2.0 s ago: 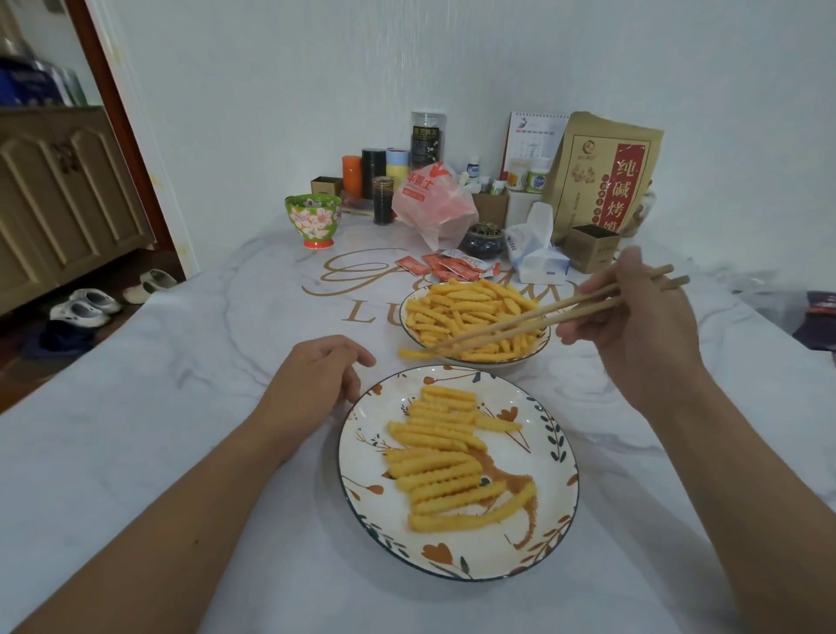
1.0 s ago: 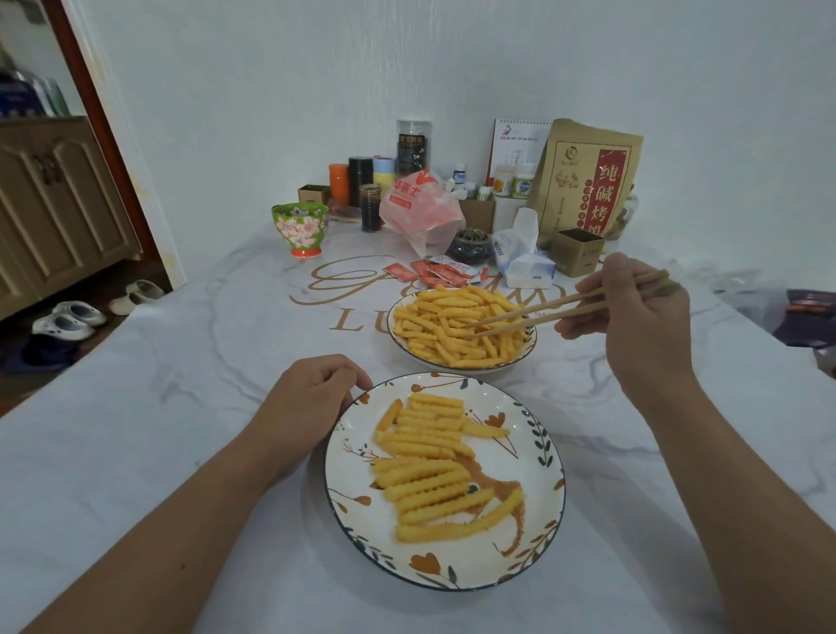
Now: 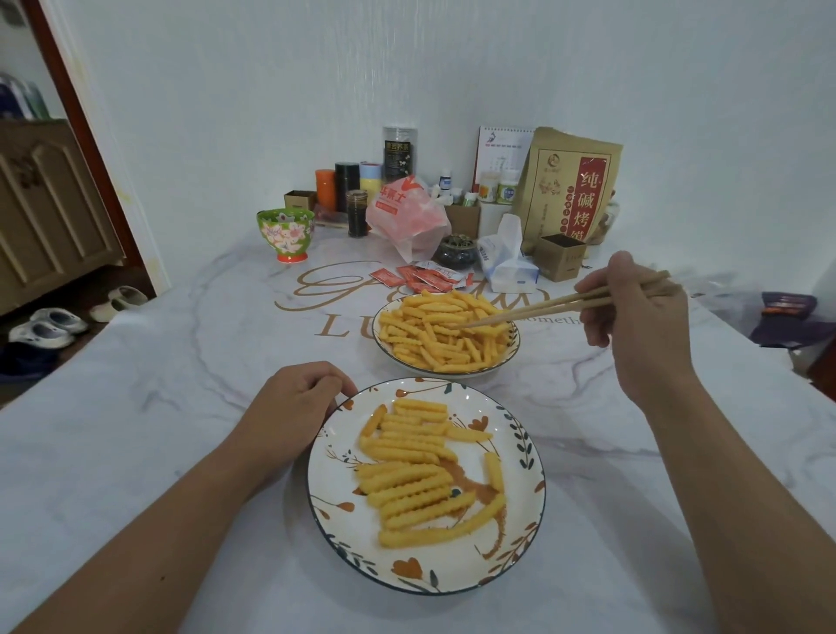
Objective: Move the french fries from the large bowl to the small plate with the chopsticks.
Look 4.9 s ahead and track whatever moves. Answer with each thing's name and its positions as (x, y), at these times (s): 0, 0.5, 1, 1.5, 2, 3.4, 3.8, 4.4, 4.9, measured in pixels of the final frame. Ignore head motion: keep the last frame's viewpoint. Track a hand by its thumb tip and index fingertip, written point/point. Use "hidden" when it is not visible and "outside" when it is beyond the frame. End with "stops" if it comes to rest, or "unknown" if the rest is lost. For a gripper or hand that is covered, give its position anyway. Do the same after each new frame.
wooden chopsticks: (568, 303) (556, 313) (584, 311) (592, 304) (566, 316) (566, 310) (536, 317) (483, 354) (517, 313)
french fry: hidden hidden (454, 367) (468, 437) stops
french fry: hidden hidden hidden hidden (455, 367) (465, 453) stops
french fry: hidden hidden hidden hidden hidden hidden hidden (358, 431) (351, 455)
left hand: (330, 380)/(356, 399) (330, 379)/(356, 398) (329, 379)/(357, 398) (329, 380)/(357, 399) (328, 380)/(356, 399) (329, 381)/(357, 400) (330, 380)/(357, 399) (316, 369)/(346, 386) (315, 371)/(342, 385)
right hand: (622, 249)/(579, 288) (606, 255)/(567, 294) (672, 241)/(626, 285) (665, 241)/(623, 284) (627, 251)/(580, 294) (628, 256)/(582, 293) (596, 261)/(551, 302) (551, 267)/(517, 322) (573, 262)/(529, 301)

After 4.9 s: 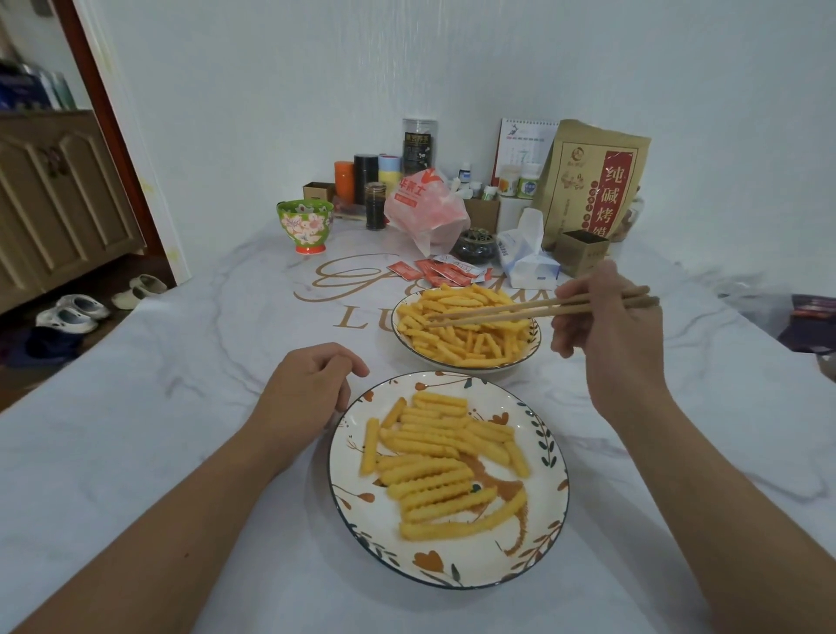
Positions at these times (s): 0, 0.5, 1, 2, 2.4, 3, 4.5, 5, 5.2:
wooden chopsticks: (543, 309) (520, 320) (525, 364) (513, 319) (523, 315) (503, 322) (545, 307) (596, 291) (611, 300)
french fry: hidden hidden (378, 472) (389, 515) stops
left hand: (335, 362)/(362, 377) (342, 364)/(368, 381) (341, 362)/(366, 378) (346, 369)/(372, 384) (347, 366)/(371, 382) (346, 367)/(372, 383) (346, 367)/(372, 384) (351, 371)/(373, 397) (354, 371)/(373, 400)
right hand: (603, 257)/(556, 297) (582, 270)/(535, 310) (597, 244)/(559, 317) (545, 284)/(516, 312) (584, 273)/(535, 308) (536, 288)/(504, 316) (589, 268)/(556, 297) (692, 238)/(621, 278) (674, 241)/(628, 284)

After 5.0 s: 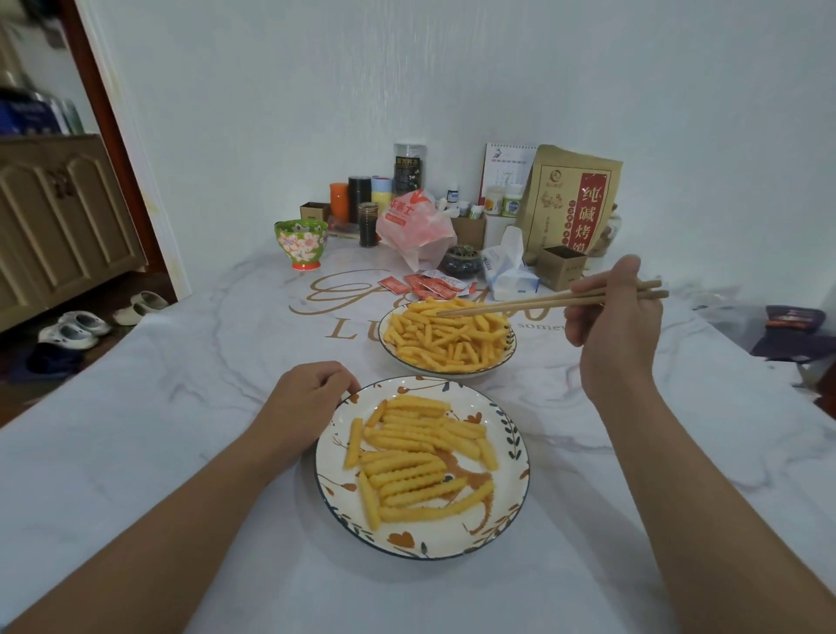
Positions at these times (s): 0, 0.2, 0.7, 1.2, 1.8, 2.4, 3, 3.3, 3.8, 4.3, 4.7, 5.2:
wooden chopsticks: (553, 301) (564, 308) (558, 331) (545, 362) (568, 341) (596, 370) (574, 334) (570, 336) (535, 370) (565, 332) (549, 338) (588, 329)
french fry: hidden hidden hidden hidden hidden (480, 445) (468, 464) stops
left hand: (339, 375)/(359, 398) (342, 375)/(358, 402) (347, 371)/(360, 401) (324, 365)/(346, 390) (332, 365)/(347, 400) (339, 364)/(354, 401) stops
right hand: (631, 254)/(572, 289) (615, 257)/(577, 294) (607, 280)/(569, 319) (599, 293)/(561, 339) (597, 298)/(567, 334) (654, 280)/(628, 333) (618, 297)/(585, 325) (603, 303)/(572, 331) (597, 298)/(565, 346) (605, 301)/(572, 322) (587, 306)/(553, 332) (665, 289)/(605, 322)

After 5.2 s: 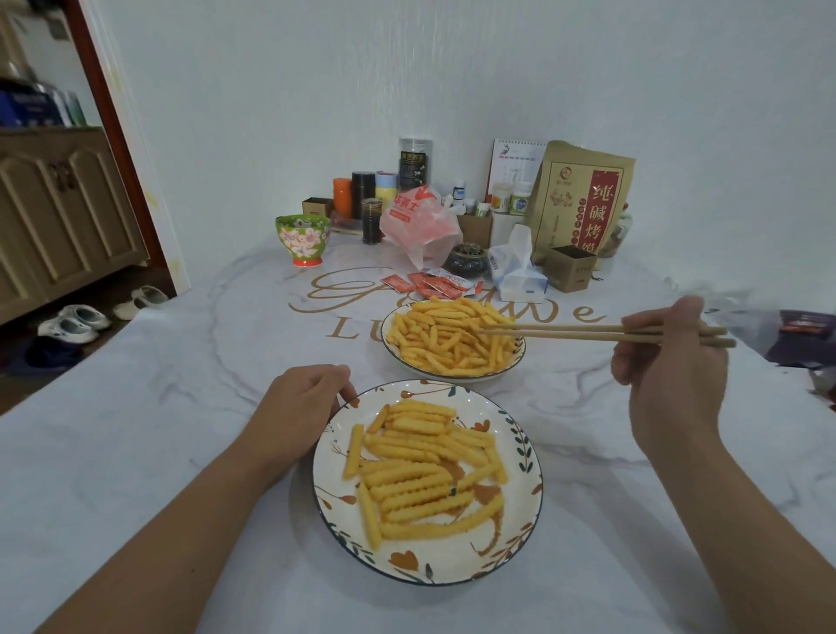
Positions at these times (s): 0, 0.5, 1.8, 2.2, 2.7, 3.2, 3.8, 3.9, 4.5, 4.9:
wooden chopsticks: (606, 335) (569, 356) (539, 376) (610, 328) (587, 328) (577, 333) (589, 325) (581, 328) (577, 344) (570, 354)
long crinkle-cut fry: hidden hidden hidden hidden hidden hidden hidden hidden (428, 368) (419, 453)
right hand: (692, 293)/(625, 327) (653, 286)/(609, 333) (619, 303)/(572, 354) (671, 292)/(622, 319) (640, 300)/(594, 322) (615, 305)/(580, 325) (637, 299)/(599, 319) (622, 302)/(589, 321) (648, 288)/(604, 329) (632, 291)/(602, 334)

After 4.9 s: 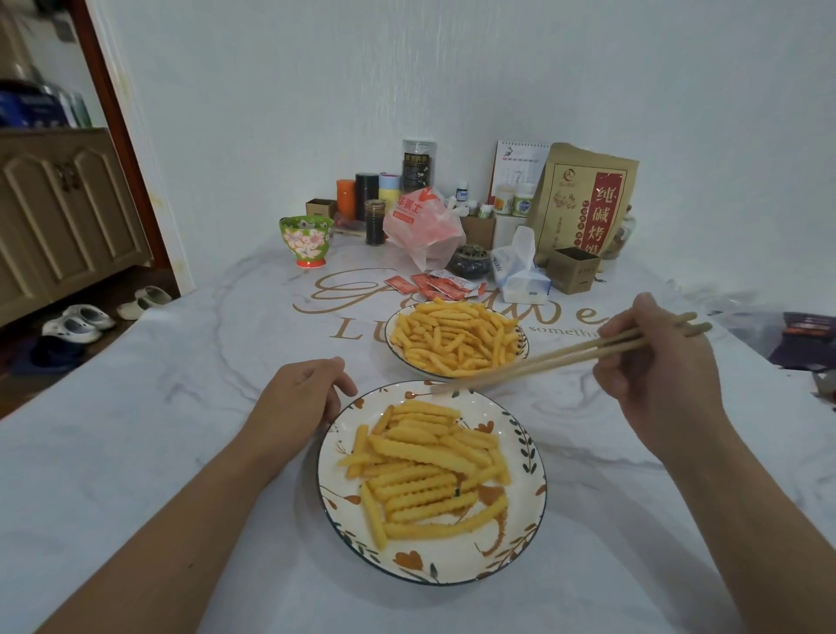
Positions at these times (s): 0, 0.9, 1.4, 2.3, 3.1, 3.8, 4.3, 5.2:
wooden chopsticks: (575, 356) (520, 329) (543, 327) (537, 386) (549, 351) (482, 415) (580, 344) (611, 333)
right hand: (636, 293)/(606, 336) (558, 308)/(530, 324) (588, 298)/(556, 320) (600, 299)/(571, 353) (589, 306)/(556, 345) (559, 316)/(521, 374) (624, 297)/(581, 334) (705, 281)/(637, 322)

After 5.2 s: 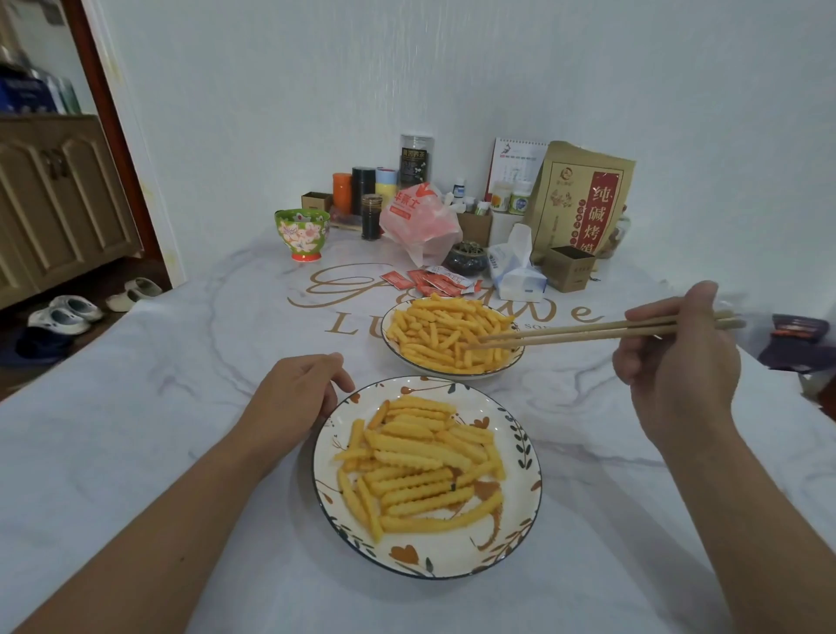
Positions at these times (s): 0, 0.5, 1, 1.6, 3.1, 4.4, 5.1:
wooden chopsticks: (609, 331) (544, 416) (552, 430) (545, 339) (556, 374) (589, 395) (594, 337)
french fry: (491, 344) (441, 539) (432, 539) (436, 523) stops
right hand: (702, 280)/(635, 320) (592, 311)/(577, 364) (592, 317)/(590, 368) (587, 305)/(552, 330) (610, 300)/(597, 339) (628, 306)/(627, 349) (657, 291)/(603, 329)

